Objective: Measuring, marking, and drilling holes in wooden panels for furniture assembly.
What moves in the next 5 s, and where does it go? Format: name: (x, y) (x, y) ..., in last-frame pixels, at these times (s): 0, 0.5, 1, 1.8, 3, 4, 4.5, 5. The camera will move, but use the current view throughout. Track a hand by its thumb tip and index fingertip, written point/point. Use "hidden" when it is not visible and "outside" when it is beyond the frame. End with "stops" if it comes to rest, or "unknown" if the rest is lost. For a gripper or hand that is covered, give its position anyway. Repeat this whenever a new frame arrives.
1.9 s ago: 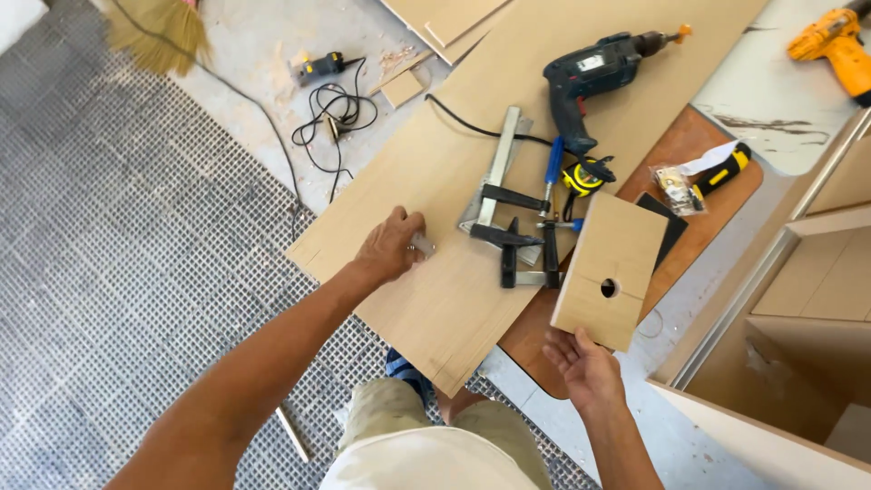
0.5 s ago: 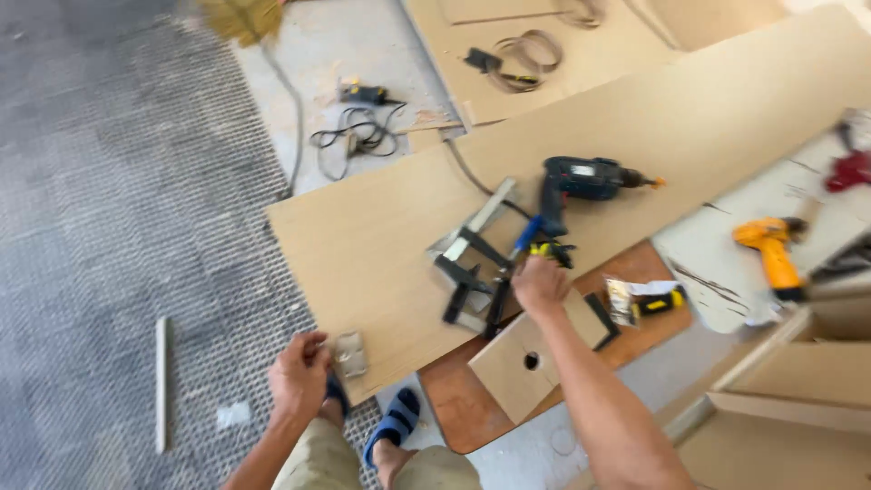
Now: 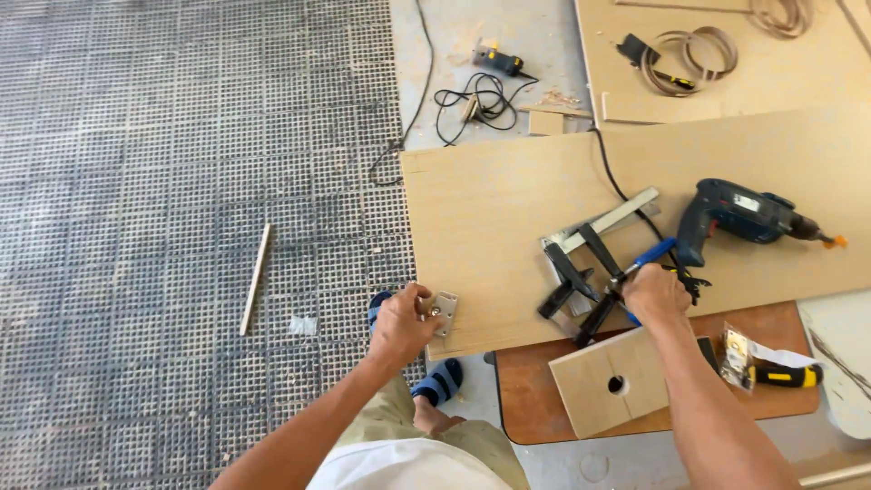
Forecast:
metal plate with brass roller: (441, 313) (434, 311) (435, 311) (423, 327) (418, 329) (416, 322) (417, 323) (421, 337)
yellow pencil: hidden hidden (540, 312) (439, 339) (460, 305) (440, 330) (442, 331) (451, 352)
left hand: (440, 318)/(428, 297) (435, 318)/(418, 306) (425, 310)/(418, 312) (412, 328)/(410, 325) (417, 344)/(409, 324) (405, 318)/(409, 314) (404, 321)/(407, 317) (418, 349)/(410, 332)
right hand: (626, 283)/(641, 282) (634, 264)/(646, 269) (525, 308)/(529, 302) (439, 357)/(427, 344) (440, 305)/(435, 291) (438, 337)/(423, 326) (441, 341)/(425, 330) (436, 363)/(430, 338)

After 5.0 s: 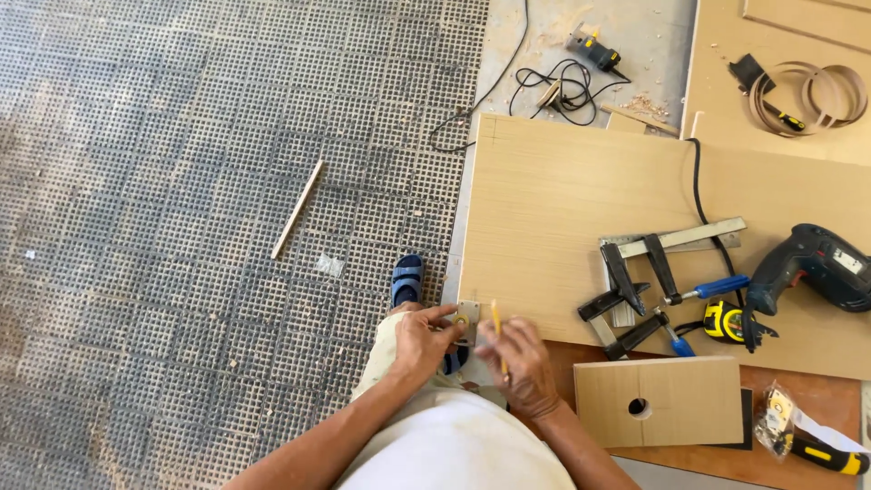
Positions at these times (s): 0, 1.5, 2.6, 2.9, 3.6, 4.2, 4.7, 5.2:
wooden template with round hole: (659, 402) (659, 402) (659, 402) (659, 402) (631, 425) (504, 310) (460, 284) (464, 285)
metal plate with brass roller: (467, 317) (463, 321) (468, 325) (471, 334) (562, 188) (581, 184) stops
yellow pencil: (499, 340) (497, 302) (514, 298) (618, 370) (570, 367) (535, 365) (503, 350) (503, 354)
left hand: (462, 328)/(456, 309) (463, 327)/(461, 310) (462, 329)/(461, 309) (464, 341)/(459, 314) (562, 191)/(560, 173) (483, 278)/(466, 254) (458, 279)/(454, 266) (462, 280)/(456, 265)
right hand: (481, 347)/(482, 321) (479, 298)/(474, 298) (498, 286)/(487, 286) (616, 338)/(599, 325) (600, 440)/(607, 460) (528, 355)/(544, 346) (461, 368)/(503, 313) (474, 369)/(493, 313)

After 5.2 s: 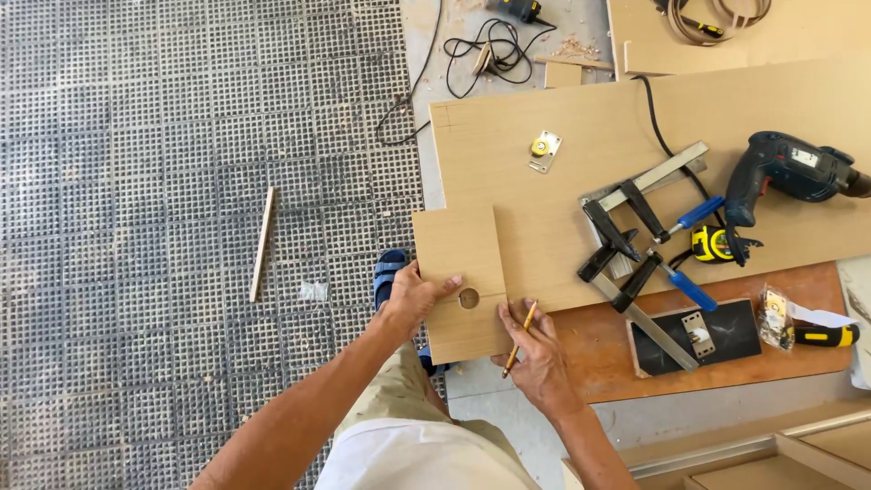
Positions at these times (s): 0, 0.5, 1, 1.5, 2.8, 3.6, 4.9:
wooden template with round hole: (463, 283) (462, 282) (464, 278) (464, 280) (754, 300) (769, 282) (769, 282)
yellow pencil: (520, 339) (521, 335) (525, 335) (523, 336) hidden (784, 380) (595, 259)
bar clamp with blue handle: (638, 201) (638, 201) (638, 201) (638, 201) (638, 201) (638, 201) (658, 173)
left hand: (459, 278)/(448, 264) (459, 278)/(448, 262) (460, 276)/(451, 263) (461, 278)/(452, 265) (635, 230)/(653, 222) (628, 275)/(626, 252) (620, 178)/(605, 161)
right hand: (496, 360)/(500, 303) (498, 360)/(499, 301) (502, 355)/(504, 298) (499, 357)/(501, 299) (756, 333)/(763, 327) (774, 359)/(756, 358) (569, 269)/(579, 244)

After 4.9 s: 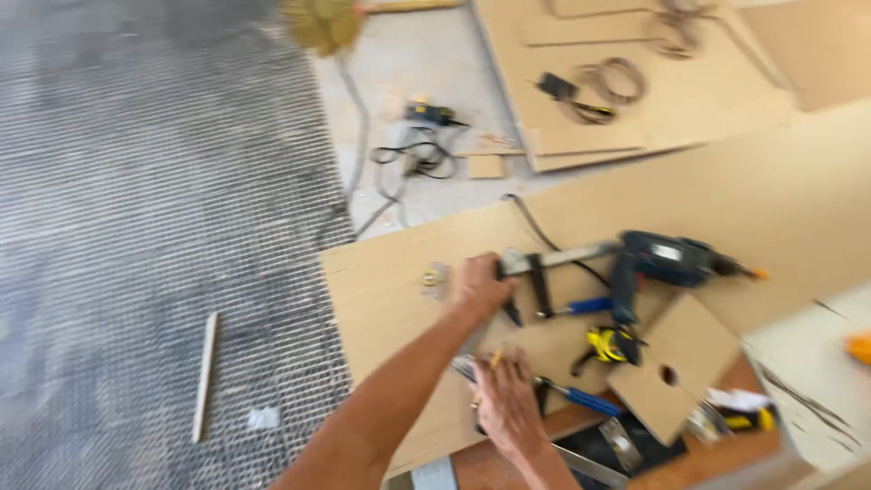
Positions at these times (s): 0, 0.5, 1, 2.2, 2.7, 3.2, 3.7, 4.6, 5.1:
yellow pencil: (491, 370) (504, 396) (507, 392) (358, 419) (353, 419) (352, 421) (350, 417) outside (457, 483)
metal try square: (465, 366) (459, 349) (386, 444) (368, 437) (368, 442) (375, 437) (377, 431) (218, 477) (352, 262)
bar clamp with blue handle: (542, 272) (524, 275) stops
bar clamp with blue handle: (544, 403) (550, 411) (524, 450) stops
left hand: (512, 280)/(497, 264) (473, 392)/(474, 393) (407, 482)/(400, 469) (381, 468)/(389, 463) (379, 469)/(385, 462) (387, 461)/(370, 457) (390, 455)/(375, 455) outside (332, 280)/(322, 263)
right hand: (470, 382)/(473, 358) (482, 415)/(478, 395) (487, 410)/(481, 383) (345, 439)/(347, 432) (341, 439)/(343, 434) (342, 441)/(347, 432) (345, 442)/(355, 433) outside (362, 261)/(370, 257)

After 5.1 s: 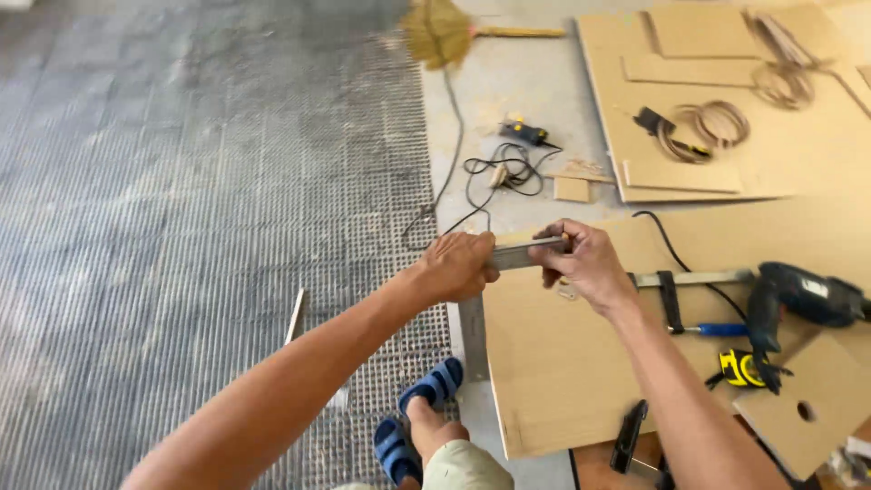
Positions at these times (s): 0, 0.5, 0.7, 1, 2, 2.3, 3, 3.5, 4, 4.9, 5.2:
yellow pencil: (617, 463) (736, 446) outside outside (429, 268) (441, 245) (464, 247) (472, 249) (475, 248) (473, 251) (450, 300)
metal try square: (510, 256) (491, 296) (483, 293) (485, 260) (491, 272) (492, 265) (493, 264) (492, 266) (494, 266) (489, 264) (568, 222)
left hand: (491, 270)/(482, 255) (499, 267)/(499, 260) (492, 265)/(501, 259) (498, 235)/(502, 237) (502, 250)/(505, 252) (504, 242)/(506, 247) (505, 242)/(508, 245) (503, 242)/(504, 245) (502, 242)/(507, 245) (499, 238)/(502, 242) (567, 187)/(562, 190)
right hand: (530, 253)/(533, 251) (750, 432)/(710, 415) outside outside/(530, 482) (445, 259)/(452, 269) (452, 236)/(454, 248) (471, 238)/(476, 249) (479, 245)/(483, 253) (482, 243)/(486, 252) (480, 244)/(487, 251) (462, 291)/(469, 306)

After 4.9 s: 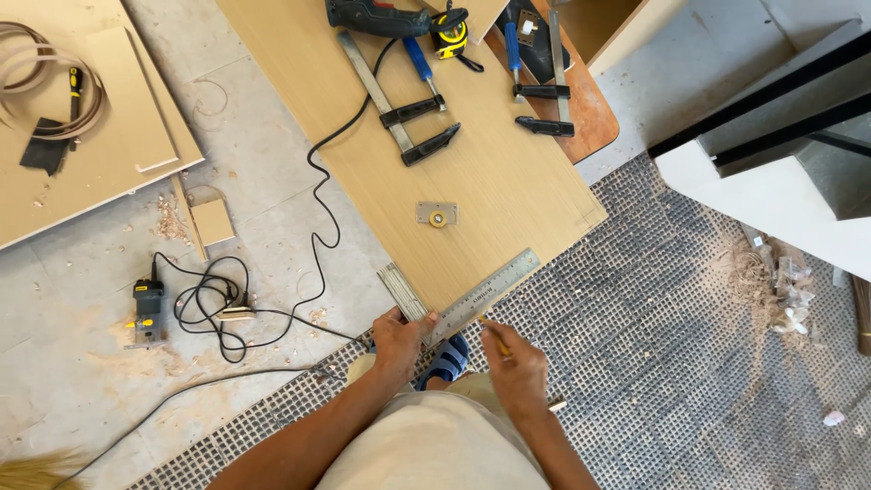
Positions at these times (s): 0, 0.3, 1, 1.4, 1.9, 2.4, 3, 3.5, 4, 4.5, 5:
wooden template with round hole: (476, 16) (476, 16) (476, 16) (476, 16) (476, 16) (476, 16) outside outside (657, 192) (645, 223) (644, 218)
yellow pencil: (497, 340) (564, 340) (623, 184) (600, 105) (514, 29) hidden hidden hidden hidden hidden hidden
metal try square: (457, 313) (375, 247) (476, 177) (485, 156) (539, 152) (513, 136) (502, 128) (506, 111) stops
left hand: (433, 315)/(427, 309) (344, 263)/(342, 266) (464, 175)/(457, 171) (478, 142)/(467, 136) (548, 163)/(530, 165) (533, 135)/(502, 159) (529, 133)/(506, 151) (543, 115)/(537, 131) (604, 242)/(588, 239) (603, 273)/(572, 301) (606, 254)/(587, 263)
right hand: (485, 337)/(485, 324) (550, 333)/(553, 318) (620, 179)/(612, 185) (601, 114)/(592, 103) (529, 54)/(523, 46) (502, 33)/(492, 25) (479, 19)/(478, 17) outside (710, 204)/(661, 177) (648, 206)/(630, 202) (656, 205)/(636, 198)

